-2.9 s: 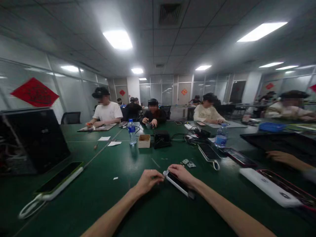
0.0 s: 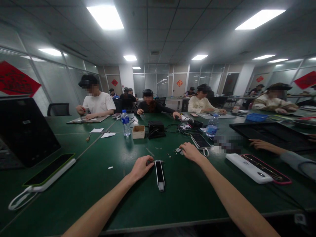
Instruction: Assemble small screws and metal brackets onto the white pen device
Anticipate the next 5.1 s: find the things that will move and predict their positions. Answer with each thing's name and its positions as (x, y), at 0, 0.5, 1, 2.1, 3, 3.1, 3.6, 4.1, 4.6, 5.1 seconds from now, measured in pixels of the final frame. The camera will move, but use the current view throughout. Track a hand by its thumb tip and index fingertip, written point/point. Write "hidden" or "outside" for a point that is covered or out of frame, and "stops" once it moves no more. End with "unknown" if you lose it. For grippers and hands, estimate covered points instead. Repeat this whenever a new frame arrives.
small metal bracket: (178, 150) (178, 145) (148, 164) (147, 164) (148, 162) (148, 162) (148, 164) stops
small metal bracket: (183, 153) (182, 149) (160, 163) (174, 165) (167, 163) stops
left hand: (153, 164)/(154, 161) (153, 161)/(152, 158) (152, 156)/(152, 153) (148, 165)/(146, 162) (150, 162)/(147, 163) (150, 163)/(148, 163) (151, 165)/(151, 162) (152, 166)/(151, 164) (154, 166)/(151, 165) (151, 164)/(151, 167)
right hand: (183, 150)/(180, 149) (182, 145)/(180, 146) (160, 160)/(154, 162) (173, 168)/(174, 162) (166, 166)/(164, 161) (165, 166)/(164, 161) (165, 167)/(163, 162) (164, 166)/(163, 161) (163, 167)/(162, 162) (163, 167)/(160, 162)

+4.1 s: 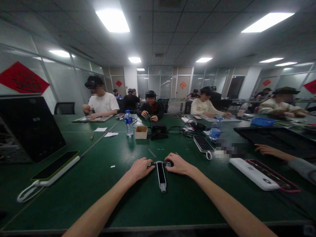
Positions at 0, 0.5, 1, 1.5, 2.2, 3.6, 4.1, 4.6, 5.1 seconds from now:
right hand: (166, 167)/(165, 162) (165, 168)/(164, 163) (165, 168)/(162, 163) (164, 164)/(162, 164) (164, 165)/(163, 165) (176, 153)/(176, 154) (169, 156)/(167, 158) (166, 161)/(164, 163) (166, 162)/(163, 163)

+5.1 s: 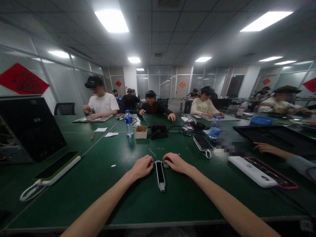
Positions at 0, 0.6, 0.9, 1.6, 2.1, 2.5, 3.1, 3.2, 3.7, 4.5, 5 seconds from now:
right hand: (166, 161)/(163, 162) (166, 163)/(163, 162) (166, 163)/(163, 162) (173, 153)/(171, 152) (170, 155)/(170, 156) (170, 158)/(170, 158) (171, 155)/(167, 155) (169, 154)/(166, 153) (163, 162)/(160, 163) (163, 156)/(164, 156) (166, 163)/(166, 163)

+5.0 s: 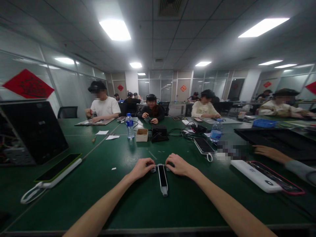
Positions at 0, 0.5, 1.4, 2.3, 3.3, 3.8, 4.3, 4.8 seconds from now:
right hand: (167, 166)/(166, 166) (167, 166)/(166, 166) (176, 165)/(174, 164) (170, 166)/(169, 166) (168, 166)/(167, 167) stops

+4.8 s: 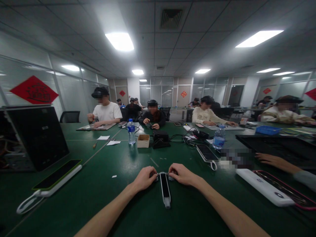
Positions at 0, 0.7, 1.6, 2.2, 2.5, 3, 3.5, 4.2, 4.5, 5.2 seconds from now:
right hand: (170, 174)/(170, 174) (170, 173)/(169, 174) (170, 174)/(169, 175) (170, 174)/(169, 175) (170, 175)/(170, 175) (170, 174)/(169, 175) (170, 172)/(170, 175) (168, 172)/(169, 176) (168, 171)/(169, 175) (201, 150)/(203, 148)

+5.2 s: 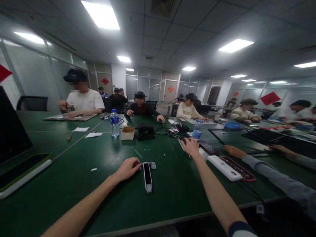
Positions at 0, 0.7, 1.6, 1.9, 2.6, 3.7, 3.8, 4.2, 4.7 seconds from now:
right hand: (182, 141)/(184, 140) (191, 144)/(191, 142) (192, 142)/(190, 141) (191, 143)/(189, 139) stops

